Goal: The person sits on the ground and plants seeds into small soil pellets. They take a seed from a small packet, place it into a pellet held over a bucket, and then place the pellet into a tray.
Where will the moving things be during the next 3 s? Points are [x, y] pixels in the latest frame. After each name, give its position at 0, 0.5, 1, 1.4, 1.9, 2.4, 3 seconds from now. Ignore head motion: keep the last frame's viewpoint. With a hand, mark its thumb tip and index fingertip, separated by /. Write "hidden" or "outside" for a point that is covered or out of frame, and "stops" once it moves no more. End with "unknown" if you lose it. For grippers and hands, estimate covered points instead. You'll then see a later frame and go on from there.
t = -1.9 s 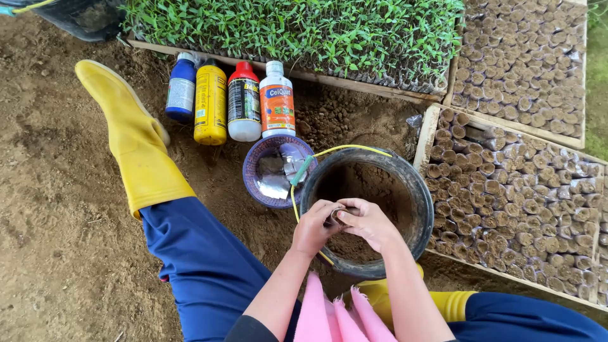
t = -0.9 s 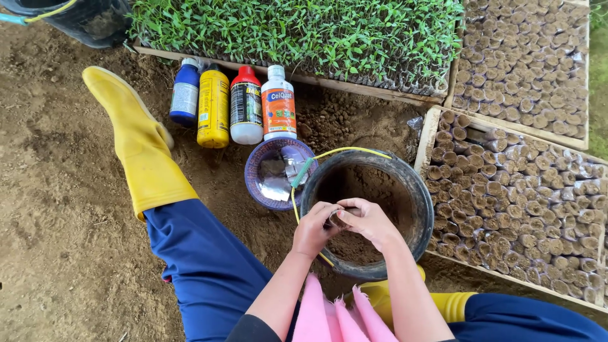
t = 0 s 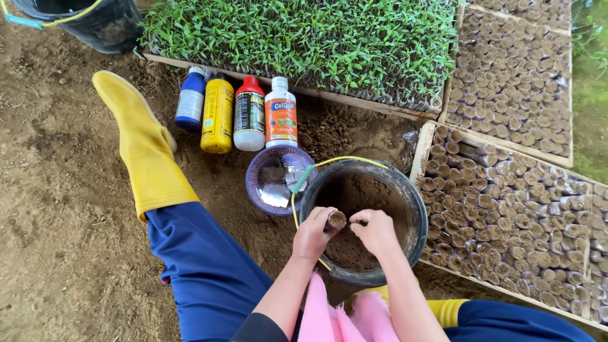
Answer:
small soil-filled plastic sleeve: [335, 220] [333, 219] [332, 219] [333, 220] [332, 220] [333, 222] [417, 195]
right hand: [354, 228]/[351, 222] [342, 222]/[332, 216] [337, 227]/[339, 216] [342, 217]/[353, 205] [326, 217]/[336, 207] [328, 218]/[335, 210] [410, 206]/[415, 195]

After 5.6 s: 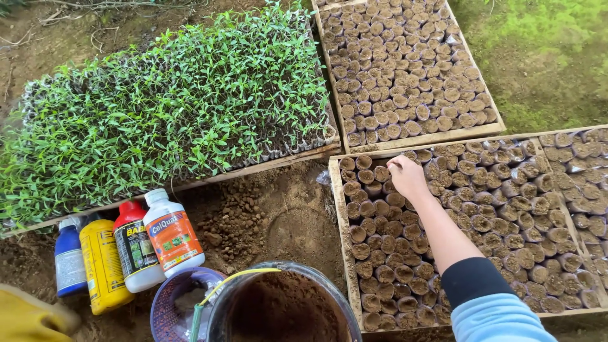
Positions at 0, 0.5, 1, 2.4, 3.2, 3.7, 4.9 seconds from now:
small soil-filled plastic sleeve: [382, 174] [377, 196] hidden hidden hidden hidden hidden
small plastic seedling sleeve: hidden hidden hidden hidden [190, 306] [165, 325] outside
empty clear plastic sleeve: hidden [390, 194] [229, 316] hidden hidden hidden hidden
right hand: [389, 169]/[387, 167] [386, 200]/[382, 193] outside outside outside outside outside

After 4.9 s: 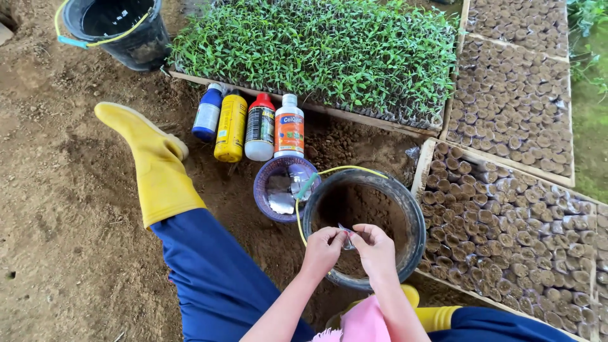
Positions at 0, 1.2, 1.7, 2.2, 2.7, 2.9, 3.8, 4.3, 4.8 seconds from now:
right hand: [355, 236]/[355, 230] [352, 238]/[353, 237] [344, 251]/[345, 246] [350, 250]/[348, 243] [344, 235]/[343, 227] [345, 234]/[343, 227] [344, 264]/[346, 253] [349, 240]/[347, 229] [346, 238]/[343, 225]

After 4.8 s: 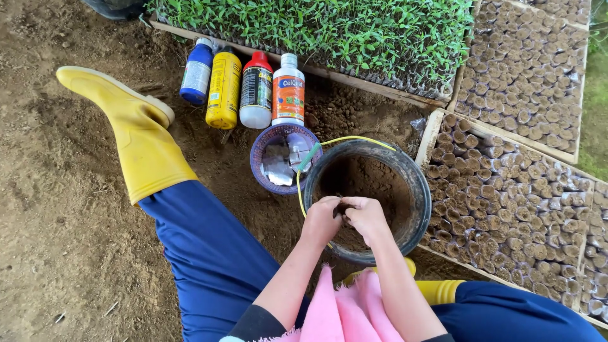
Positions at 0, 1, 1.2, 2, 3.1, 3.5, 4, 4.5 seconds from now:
right hand: [347, 212]/[344, 199] [347, 213]/[351, 211] [347, 213]/[349, 212] [344, 212]/[346, 201] [354, 209]/[353, 206] [339, 234]/[341, 230] [351, 219]/[351, 209] [349, 214]/[349, 204]

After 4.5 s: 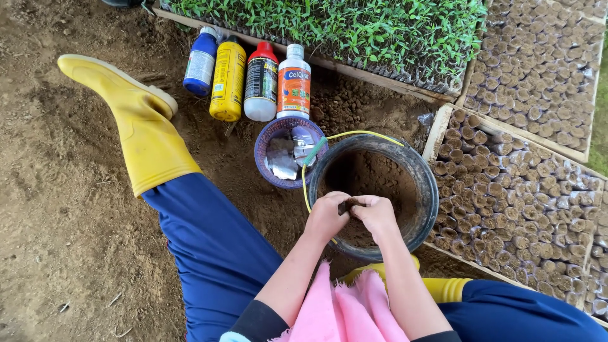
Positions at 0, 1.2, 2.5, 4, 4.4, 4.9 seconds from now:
left hand: [345, 216]/[351, 202] [344, 215]/[353, 201] [344, 214]/[352, 198] [347, 214]/[355, 200] [345, 214]/[354, 185] [355, 218]/[357, 195]
right hand: [353, 211]/[353, 200] [355, 208]/[357, 206] [353, 212]/[357, 200] [354, 204]/[357, 201] [364, 206]/[356, 196] [370, 204]/[363, 189]

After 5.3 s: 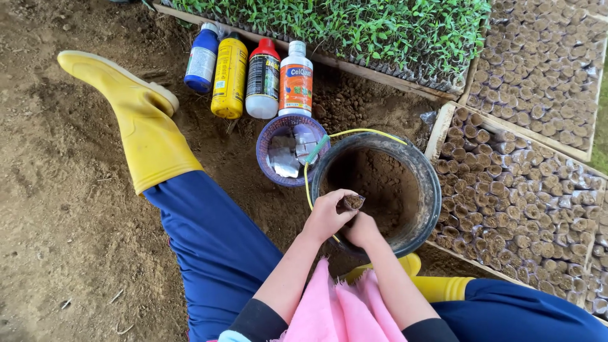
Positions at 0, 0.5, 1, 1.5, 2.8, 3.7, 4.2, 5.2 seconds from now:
left hand: [356, 215]/[357, 195] [352, 212]/[355, 193] [349, 210]/[354, 194] [348, 210]/[353, 192] [358, 209]/[352, 194] [355, 208]/[352, 193] [355, 209]/[353, 193] [354, 203]/[352, 184]
right hand: [346, 227]/[347, 221] [359, 223]/[356, 215] [359, 206]/[355, 196] [361, 196]/[362, 186] [352, 230]/[352, 221] [361, 201]/[361, 196] [363, 189]/[365, 189] [351, 228]/[348, 223]

